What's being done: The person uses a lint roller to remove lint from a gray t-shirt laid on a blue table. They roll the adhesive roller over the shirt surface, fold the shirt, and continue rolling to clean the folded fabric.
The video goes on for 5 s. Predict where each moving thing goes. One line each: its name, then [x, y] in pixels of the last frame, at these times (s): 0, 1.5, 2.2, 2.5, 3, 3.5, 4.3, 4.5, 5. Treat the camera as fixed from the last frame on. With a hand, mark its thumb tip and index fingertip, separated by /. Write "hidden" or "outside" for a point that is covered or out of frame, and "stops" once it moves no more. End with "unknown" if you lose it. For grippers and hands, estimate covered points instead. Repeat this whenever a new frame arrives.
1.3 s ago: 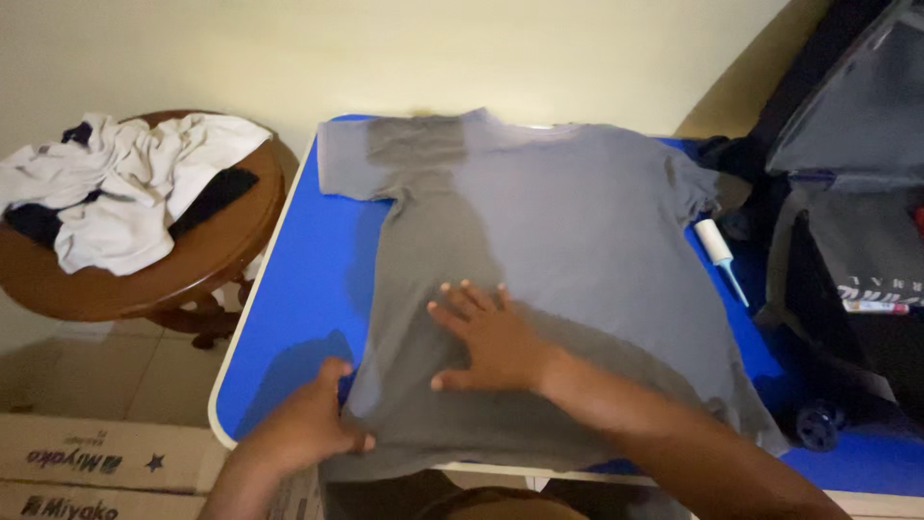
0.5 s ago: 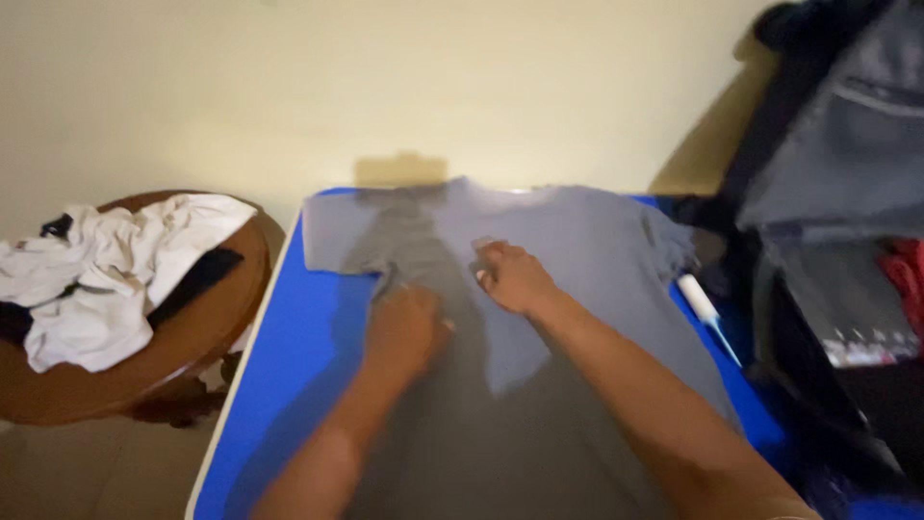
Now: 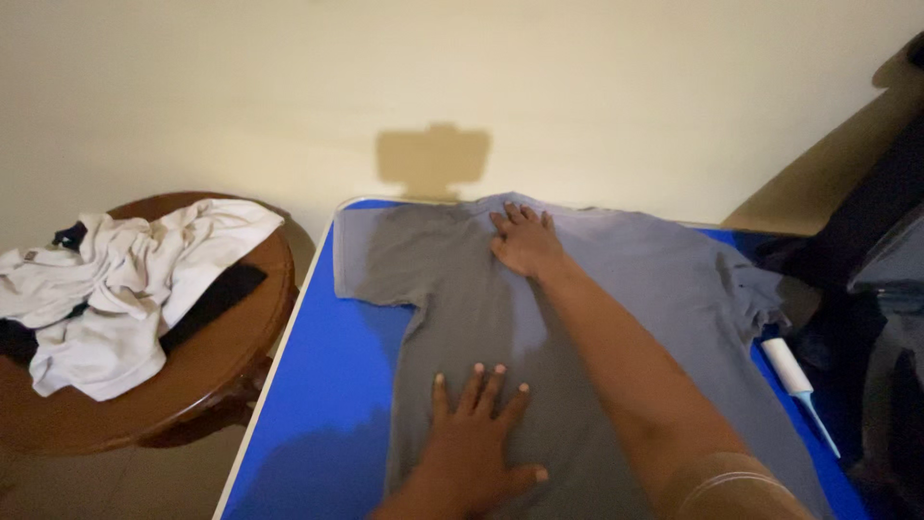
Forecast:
white lint roller with blue handle: [795, 384] [826, 364] [657, 325] [525, 302] [448, 226] [455, 217] [448, 212] [435, 209] [430, 218]
left hand: [536, 476]/[518, 388] [720, 431]/[708, 369] [472, 348]/[450, 310] [412, 324]/[390, 290] [394, 315]/[377, 295] [378, 307]/[373, 308] [381, 306]/[371, 293] stops
right hand: [496, 240]/[494, 214] [782, 375]/[819, 364] [658, 349]/[657, 333] [547, 315]/[544, 308] [483, 226]/[479, 221] [483, 225]/[483, 225] [487, 221]/[483, 212] [475, 223]/[477, 222] [467, 226]/[468, 222]

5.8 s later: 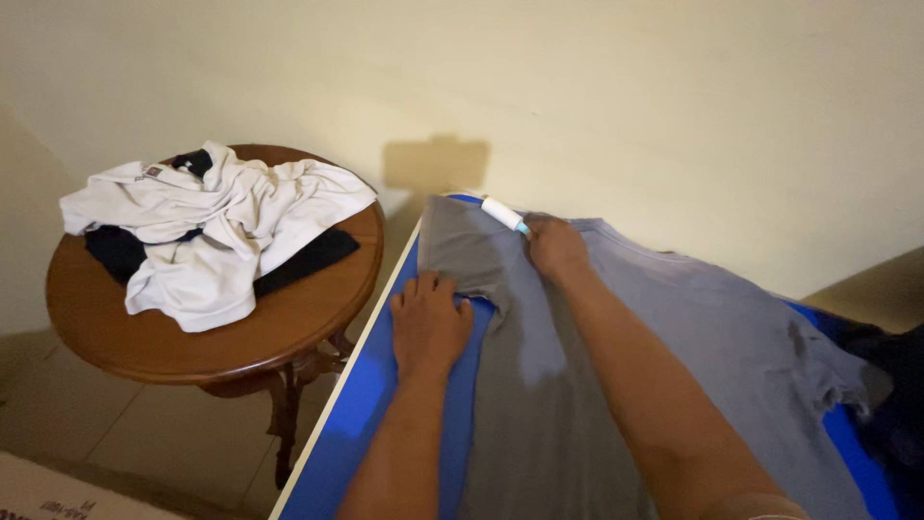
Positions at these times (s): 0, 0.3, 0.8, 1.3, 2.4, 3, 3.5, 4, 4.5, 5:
white lint roller with blue handle: [505, 217] [505, 215] [481, 212] [469, 211] [456, 226] [462, 254] [462, 255] [503, 243] [509, 231] [541, 241]
left hand: [465, 303]/[450, 285] [463, 302]/[451, 286] [463, 304]/[450, 287] [461, 303]/[449, 283] [459, 300]/[447, 287] [458, 300]/[448, 286] [457, 297]/[445, 283] [465, 296]/[449, 285] [487, 300]/[448, 276] [494, 316]/[480, 291]
right hand: [531, 233]/[529, 234] [531, 233]/[528, 232] [507, 231]/[506, 228] [499, 224]/[490, 216] [480, 243]/[479, 238] [495, 268]/[488, 259] [495, 267]/[489, 258] [527, 264]/[521, 255] [529, 253]/[527, 244] [569, 252]/[562, 243]

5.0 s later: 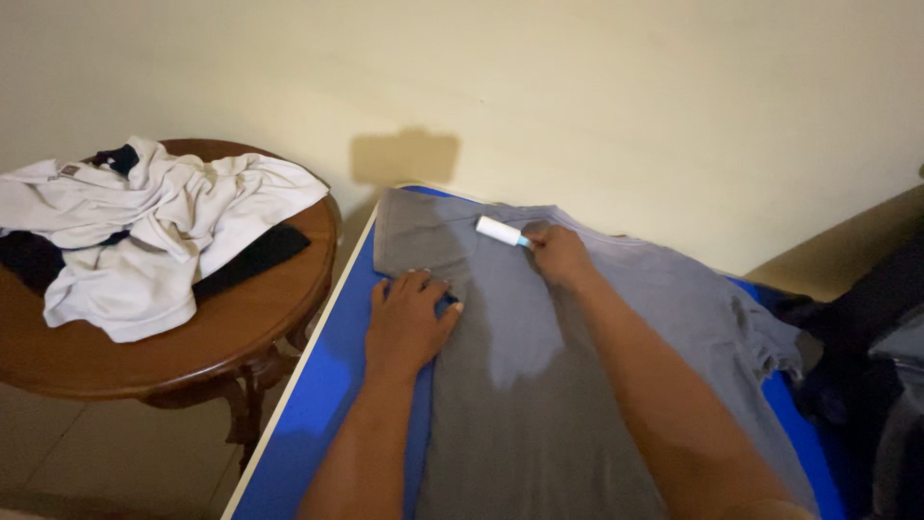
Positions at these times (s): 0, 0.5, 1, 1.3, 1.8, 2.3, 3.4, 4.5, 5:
white lint roller with blue handle: [504, 233] [502, 225] [524, 225] [540, 225] [542, 222] [557, 235] [528, 251] [507, 235] [489, 283]
left hand: [458, 311]/[443, 286] [451, 311]/[441, 285] [459, 319]/[436, 288] [462, 327]/[439, 282] stops
right hand: [532, 242]/[525, 234] [533, 240]/[528, 233] [550, 240]/[545, 227] [562, 244]/[557, 236] [569, 236]/[561, 226] [585, 249]/[580, 239] [561, 257]/[560, 253] [531, 251]/[528, 249] [523, 288]/[514, 279]

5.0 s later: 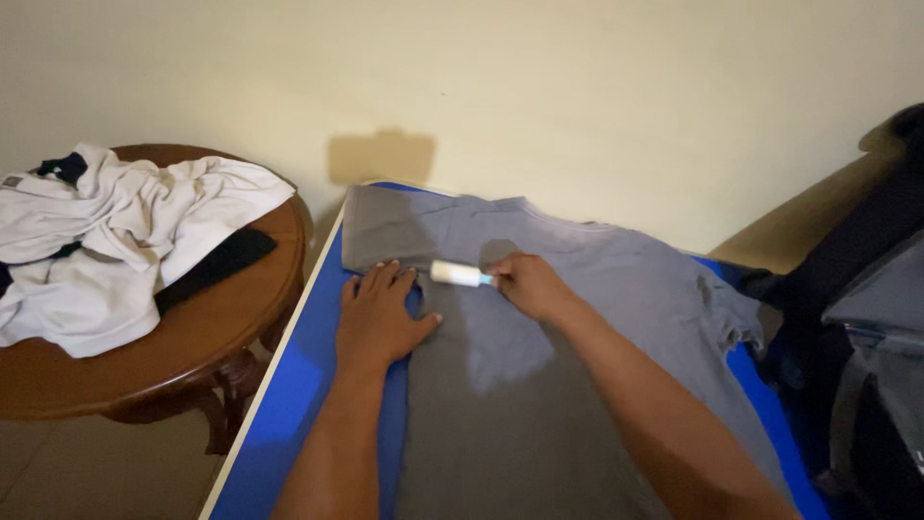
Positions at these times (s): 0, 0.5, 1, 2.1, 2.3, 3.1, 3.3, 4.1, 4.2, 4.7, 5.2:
white lint roller with blue handle: [462, 274] [522, 251] [541, 275] [544, 278] [542, 280] [538, 301] [539, 296] [537, 317] [530, 318] [519, 297] [496, 311]
left hand: [436, 322]/[408, 271] [434, 319]/[409, 268] [426, 371]/[417, 331] [435, 375]/[423, 328] [435, 376]/[423, 327] [435, 375]/[425, 328] [431, 373]/[421, 326] [430, 378]/[418, 328] [431, 379]/[417, 327] [435, 383]/[418, 337] [428, 366]/[423, 336]
right hand: [496, 278]/[487, 269] [545, 268]/[543, 261] [575, 280]/[564, 268] [570, 300]/[565, 289] [569, 299]/[567, 296] [572, 312]/[562, 304] [572, 313]/[566, 308] [568, 334]/[563, 326] [566, 329]/[558, 323] [550, 317]/[545, 308] [533, 323]/[529, 318]

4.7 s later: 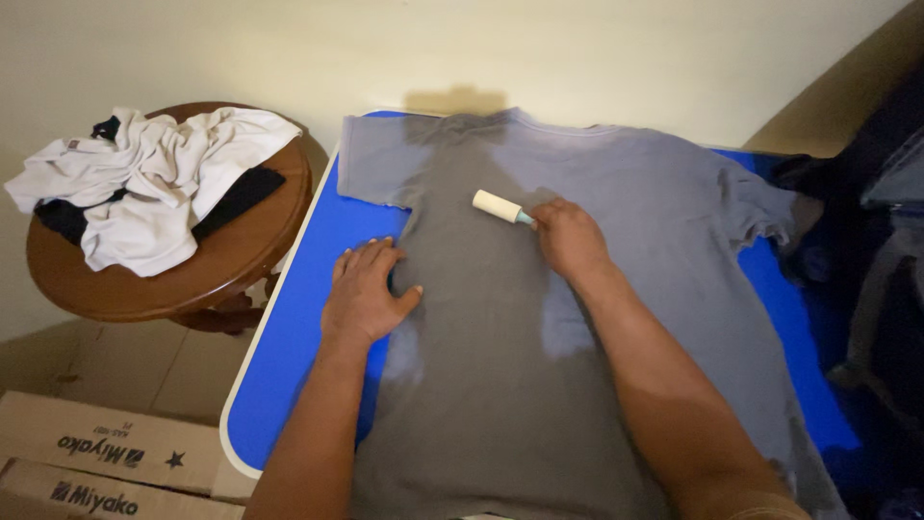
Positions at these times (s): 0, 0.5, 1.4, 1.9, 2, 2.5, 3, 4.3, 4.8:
white lint roller with blue handle: [502, 209] [478, 225] [469, 232] [460, 259] [465, 252] [447, 267] [466, 260] [525, 240] [530, 246]
left hand: [416, 293]/[399, 254] [406, 278]/[402, 252] [399, 278]/[397, 251] [398, 277]/[397, 252] [395, 274]/[399, 253] [394, 274]/[397, 253] [406, 282]/[400, 251] [409, 295]/[399, 260] [407, 292]/[398, 256]
right hand: [535, 226]/[530, 219] [516, 234]/[513, 229] [512, 239]/[506, 238] [502, 264]/[494, 259] [501, 262]/[495, 257] [483, 278]/[479, 273] [508, 269]/[500, 261] [563, 258]/[556, 252] [565, 265]/[559, 259]

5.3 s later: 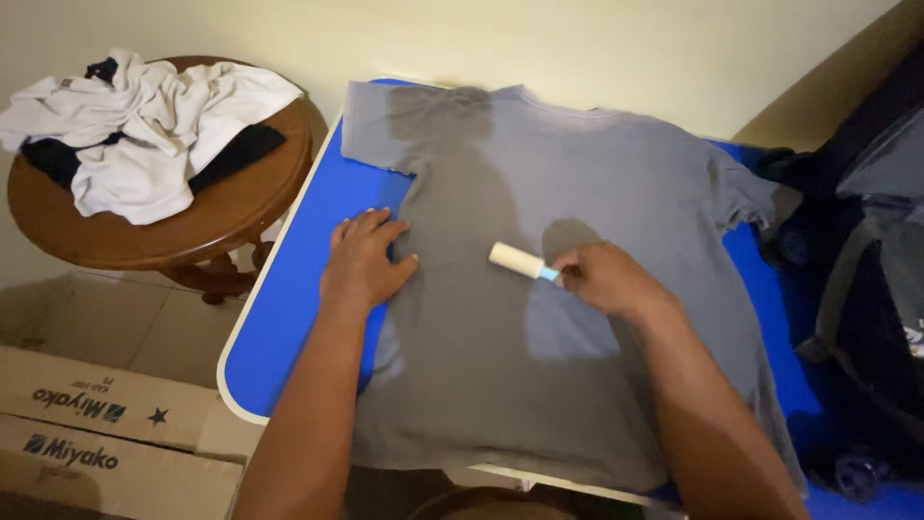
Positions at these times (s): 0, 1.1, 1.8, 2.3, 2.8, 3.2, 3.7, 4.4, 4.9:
white lint roller with blue handle: [524, 263] [522, 274] [503, 259] [467, 271] [448, 271] [457, 297] [478, 294] [539, 294] [530, 313]
left hand: [411, 261]/[404, 224] [406, 244]/[406, 215] [401, 243]/[406, 224] [403, 243]/[409, 227] [405, 240]/[409, 226] [418, 263]/[413, 231] [421, 269]/[407, 233] [454, 321]/[434, 263] [443, 333]/[435, 289]
right hand: [560, 278]/[552, 269] [561, 282]/[552, 274] [537, 280]/[528, 271] [506, 279]/[496, 269] [487, 284]/[479, 276] [503, 301]/[490, 293] [523, 302]/[510, 297] [586, 310]/[569, 305] [583, 325]/[569, 323]

